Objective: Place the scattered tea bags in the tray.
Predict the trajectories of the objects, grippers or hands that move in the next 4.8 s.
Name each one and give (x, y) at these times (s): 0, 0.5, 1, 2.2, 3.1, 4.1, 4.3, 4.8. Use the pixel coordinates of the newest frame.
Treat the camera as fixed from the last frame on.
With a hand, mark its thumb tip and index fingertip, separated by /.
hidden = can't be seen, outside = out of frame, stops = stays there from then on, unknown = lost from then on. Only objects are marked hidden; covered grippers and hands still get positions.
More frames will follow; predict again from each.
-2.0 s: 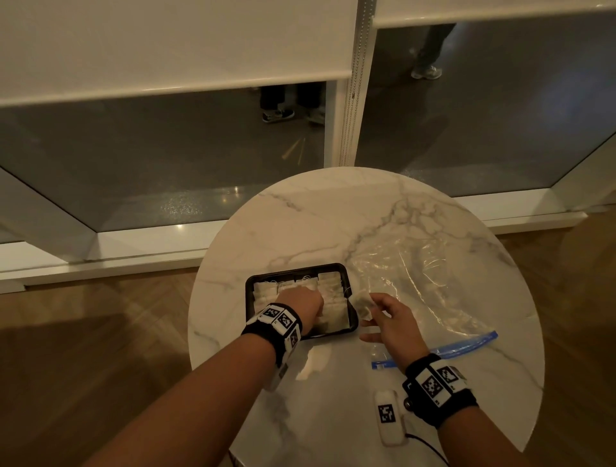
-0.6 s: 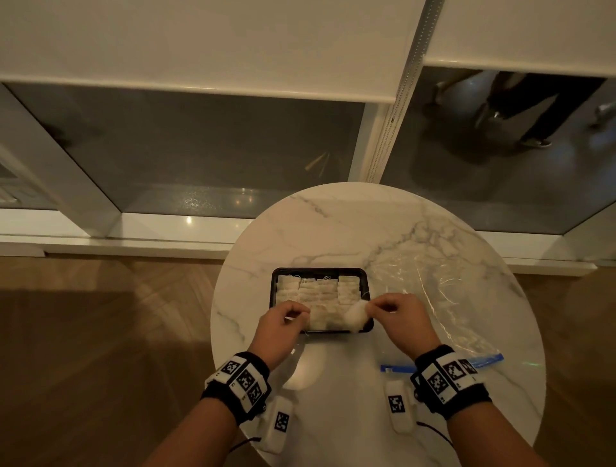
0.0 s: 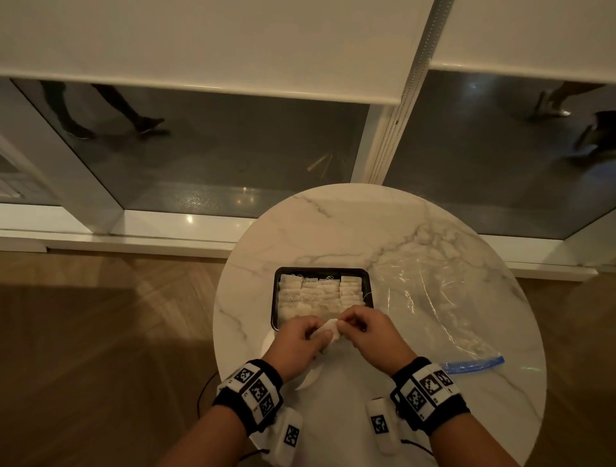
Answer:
white tea bag: (329, 329) (363, 310) (355, 307) hidden hidden hidden hidden hidden
left hand: (330, 330)/(332, 337) (311, 331)/(304, 332) (299, 331)/(295, 339) (307, 342)/(303, 335) (312, 349)/(308, 334) (319, 350)/(314, 330) (319, 349)/(312, 332) (318, 335)/(311, 330)
right hand: (338, 325)/(336, 325) (371, 305)/(368, 308) (358, 302)/(356, 307) (335, 344)/(332, 331) (339, 347)/(329, 333) (338, 347)/(337, 337) (336, 348)/(336, 337) (331, 347)/(333, 333)

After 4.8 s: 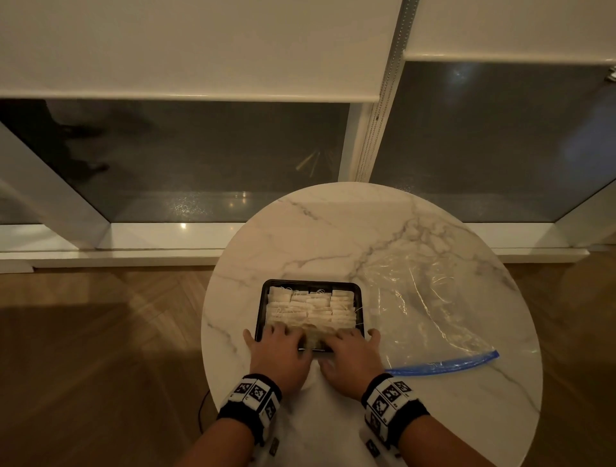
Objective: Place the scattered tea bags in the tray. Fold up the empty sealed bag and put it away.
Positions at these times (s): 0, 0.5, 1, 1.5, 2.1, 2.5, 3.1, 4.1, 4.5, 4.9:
black tray of tea bags: (311, 316) (311, 318) (304, 306) (298, 296) stops
clear zip bag with blue seal: (424, 314) (424, 314) (424, 314) (424, 314) (424, 314) (429, 316) (450, 312) (538, 362) (546, 389) (502, 382)
left hand: (308, 345)/(302, 339) (272, 334)/(260, 324) (264, 326)/(257, 323) (246, 313)/(244, 310) (333, 355)/(336, 359) (392, 370)/(385, 384) (410, 377)/(415, 388) (471, 355)/(487, 373) (469, 380)/(454, 340) (441, 356)/(453, 360)
right hand: (322, 356)/(324, 341) (352, 339)/(360, 331) (340, 329)/(348, 322) (344, 315)/(345, 313) (415, 370)/(413, 364) (456, 367)/(450, 372) (443, 368)/(435, 371) (483, 378)/(483, 369) (510, 370)/(498, 370) (532, 341)/(563, 298)

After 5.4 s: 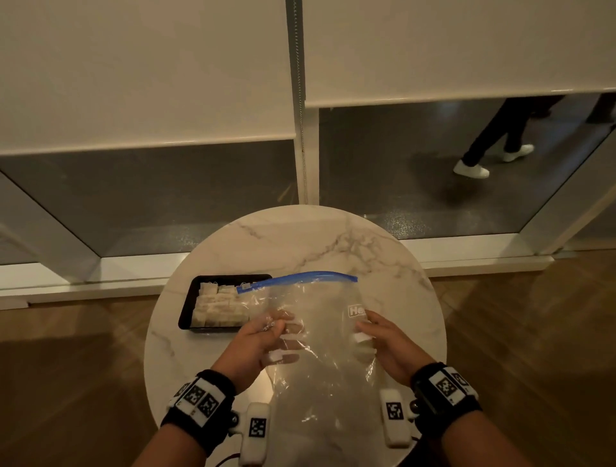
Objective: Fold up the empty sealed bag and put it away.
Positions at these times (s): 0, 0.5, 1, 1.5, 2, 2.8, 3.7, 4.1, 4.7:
clear zip bag with blue seal: (320, 356) (317, 367) (313, 341) (340, 311) (343, 308) (327, 327) (382, 316) (512, 373) (459, 437)
left hand: (283, 323)/(293, 321) (285, 379)/(275, 333) (265, 338)/(273, 323) (349, 351)/(321, 294) (346, 330)/(335, 294) (319, 326)/(333, 299) (366, 311)/(367, 296) (498, 379)/(515, 371) (452, 372)/(454, 349)
right hand: (353, 326)/(348, 315) (354, 342)/(356, 328) (348, 370)/(343, 334) (343, 326)/(344, 321) (343, 319)/(341, 296) (316, 377)/(327, 292) (389, 328)/(402, 299) (506, 367)/(514, 363) (458, 447)/(463, 452)

